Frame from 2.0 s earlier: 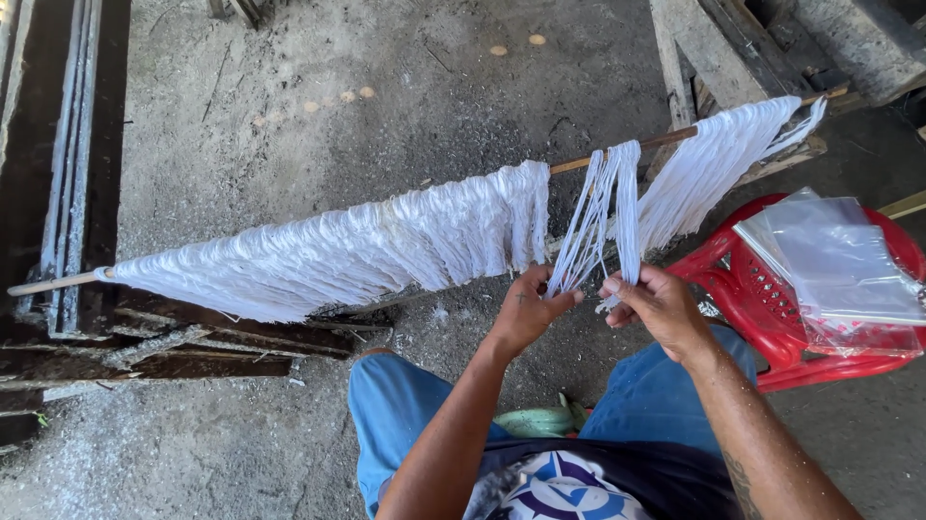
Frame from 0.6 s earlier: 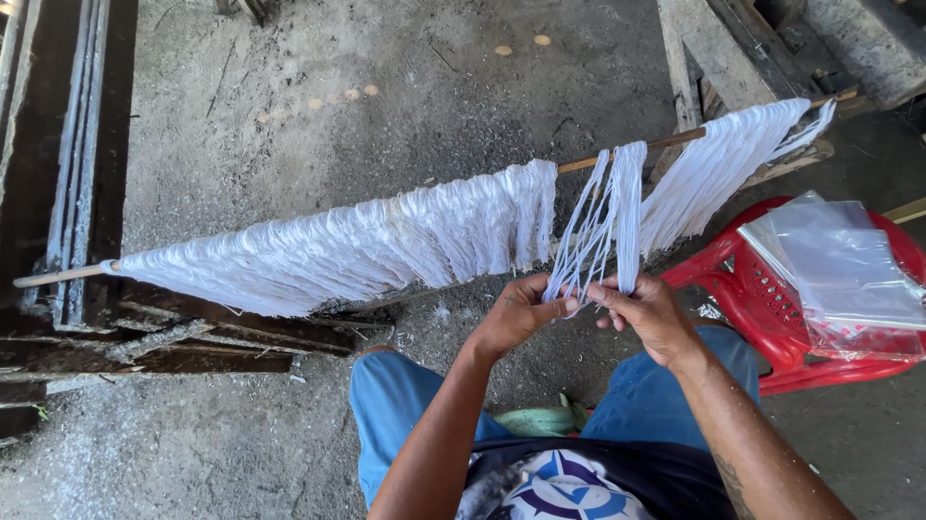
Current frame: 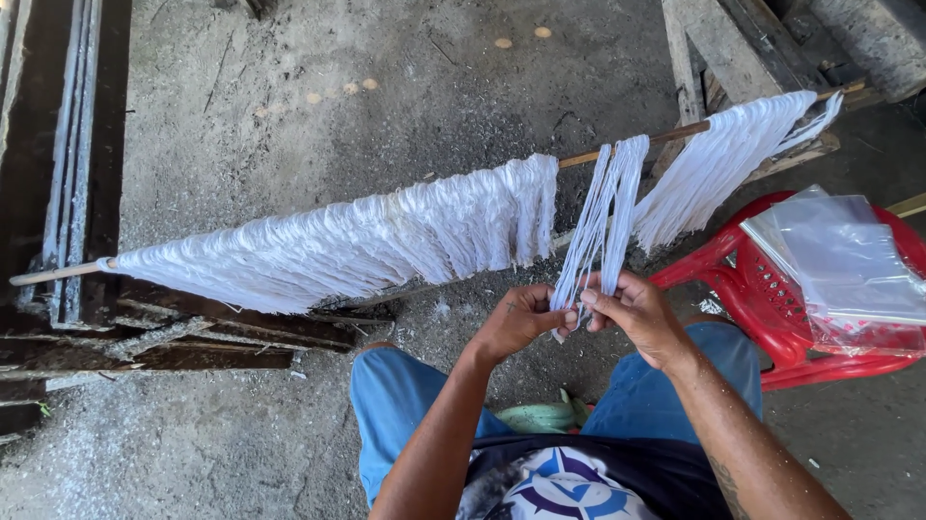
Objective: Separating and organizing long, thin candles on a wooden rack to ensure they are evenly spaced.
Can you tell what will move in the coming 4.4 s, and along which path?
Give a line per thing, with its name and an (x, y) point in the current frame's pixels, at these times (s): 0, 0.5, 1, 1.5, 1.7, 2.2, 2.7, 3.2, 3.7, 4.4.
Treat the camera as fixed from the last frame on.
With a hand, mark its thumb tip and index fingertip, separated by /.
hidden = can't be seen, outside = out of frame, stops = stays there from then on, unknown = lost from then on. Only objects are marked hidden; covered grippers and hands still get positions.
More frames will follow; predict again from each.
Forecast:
left hand: (576, 318)/(569, 316) (567, 317)/(562, 326) (577, 304)/(574, 296) (564, 299)/(561, 296) (566, 300)/(567, 300) (554, 299)/(555, 287) (559, 298)/(559, 298) (559, 299)/(552, 299) (574, 260)/(577, 254) (545, 279)/(562, 299)
right hand: (585, 294)/(586, 285) (638, 264)/(641, 266) (577, 290)/(582, 292) (597, 290)/(593, 285) (594, 287)/(580, 286) (597, 279)/(594, 275) (578, 285)/(581, 281) (586, 282)/(583, 276) (575, 263)/(580, 267) (622, 262)/(612, 267)

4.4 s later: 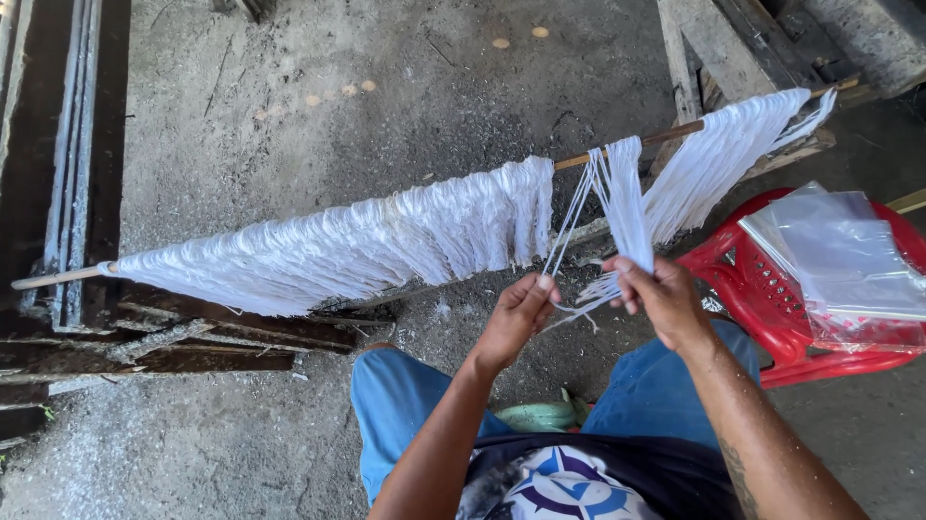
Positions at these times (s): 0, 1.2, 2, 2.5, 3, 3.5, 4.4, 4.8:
bunch of thin white candle wicks: (618, 217) (678, 191) hidden hidden hidden hidden hidden hidden
bunch of thin white candle wicks: hidden (547, 200) (573, 191) (616, 207) (625, 209) (652, 225) (617, 218) (611, 216)
left hand: (545, 279)/(561, 299) (537, 207)/(542, 203) (541, 187)/(533, 162) (532, 199)/(536, 165) (578, 241)/(566, 209) (580, 233)/(576, 214) (600, 227)/(596, 230) (581, 226)/(585, 225)
right hand: (621, 262)/(612, 266) (630, 299)/(637, 291) (579, 178)/(580, 171) (613, 226)/(609, 225) (626, 254)/(622, 253) (636, 275)/(628, 281) (630, 235)/(624, 238) (635, 238)/(621, 246)

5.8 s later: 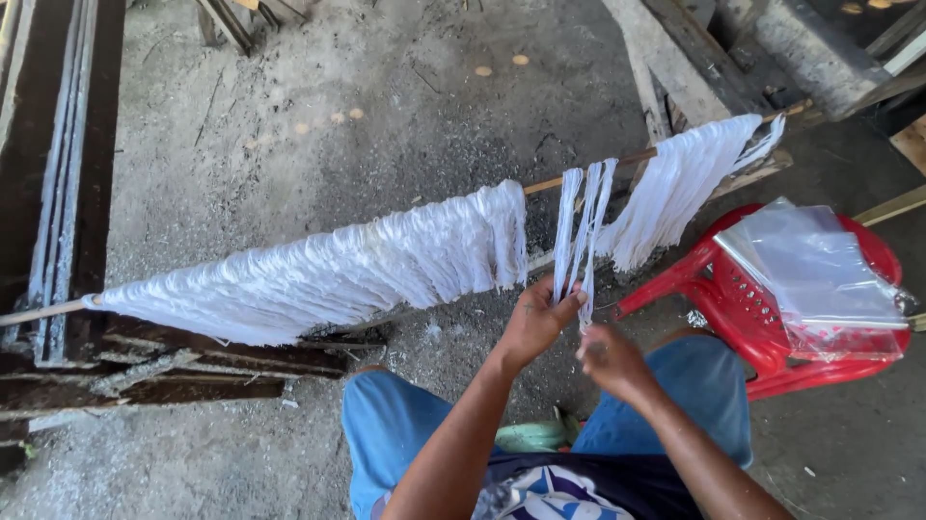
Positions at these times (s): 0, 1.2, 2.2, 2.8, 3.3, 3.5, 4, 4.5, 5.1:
left hand: (583, 294)/(584, 293) (565, 304)/(564, 309) (597, 304)/(589, 305) (589, 310)/(583, 312) (586, 323)/(583, 321) (592, 330)/(589, 325) (579, 330)/(571, 327) (589, 337)/(581, 334) (557, 297)/(555, 296)
right hand: (580, 358)/(583, 333) (590, 311)/(583, 287) (609, 310)/(609, 300) (616, 304)/(613, 310) (622, 303)/(628, 299) (587, 315)/(588, 309) (622, 295)/(623, 297) (606, 291)/(589, 291) (579, 282)/(582, 290)

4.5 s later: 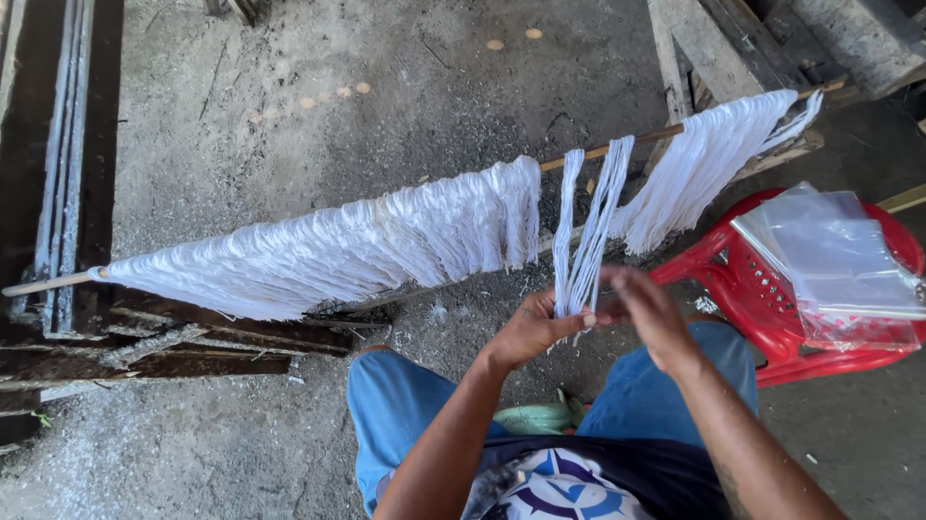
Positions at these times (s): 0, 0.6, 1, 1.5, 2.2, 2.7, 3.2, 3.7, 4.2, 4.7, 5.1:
left hand: (601, 321)/(593, 317) (570, 279)/(568, 279) (579, 293)/(574, 290) (575, 291)/(567, 290) (571, 320)/(563, 325) (548, 280)/(557, 285) (536, 284)/(553, 281) (575, 281)/(574, 271) (545, 272)/(548, 274) (530, 283)/(533, 283) (543, 293)/(542, 296)
right hand: (619, 275)/(601, 275) (593, 265)/(595, 273) (595, 283)/(594, 283) (599, 279)/(594, 277) (600, 268)/(591, 261) (574, 272)/(574, 272) (584, 283)/(576, 277) (585, 297)/(588, 293) (606, 282)/(607, 278) (617, 264)/(623, 260) (600, 275)/(601, 265)

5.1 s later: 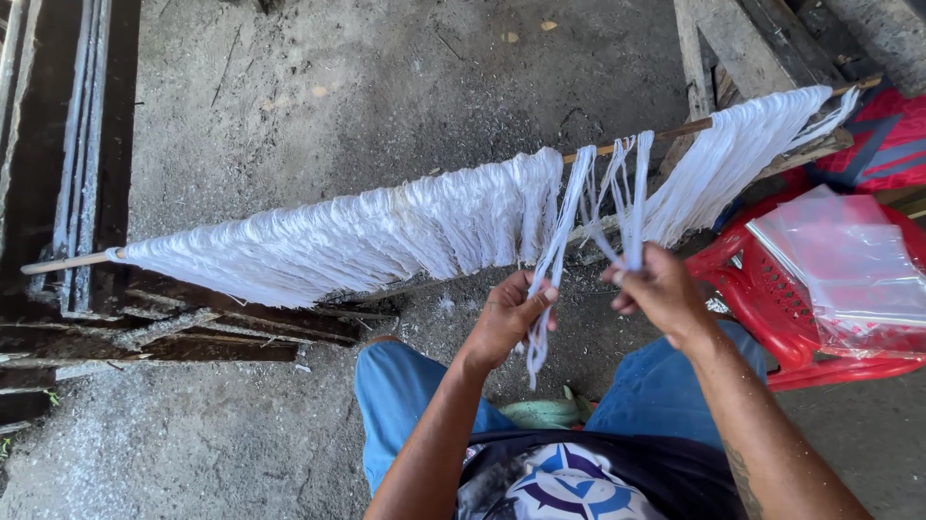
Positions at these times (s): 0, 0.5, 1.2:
left hand: (557, 290)/(556, 293) (554, 302)/(549, 301) (585, 296)/(579, 294)
right hand: (615, 274)/(616, 264) (607, 286)/(598, 283) (584, 309)/(587, 298)

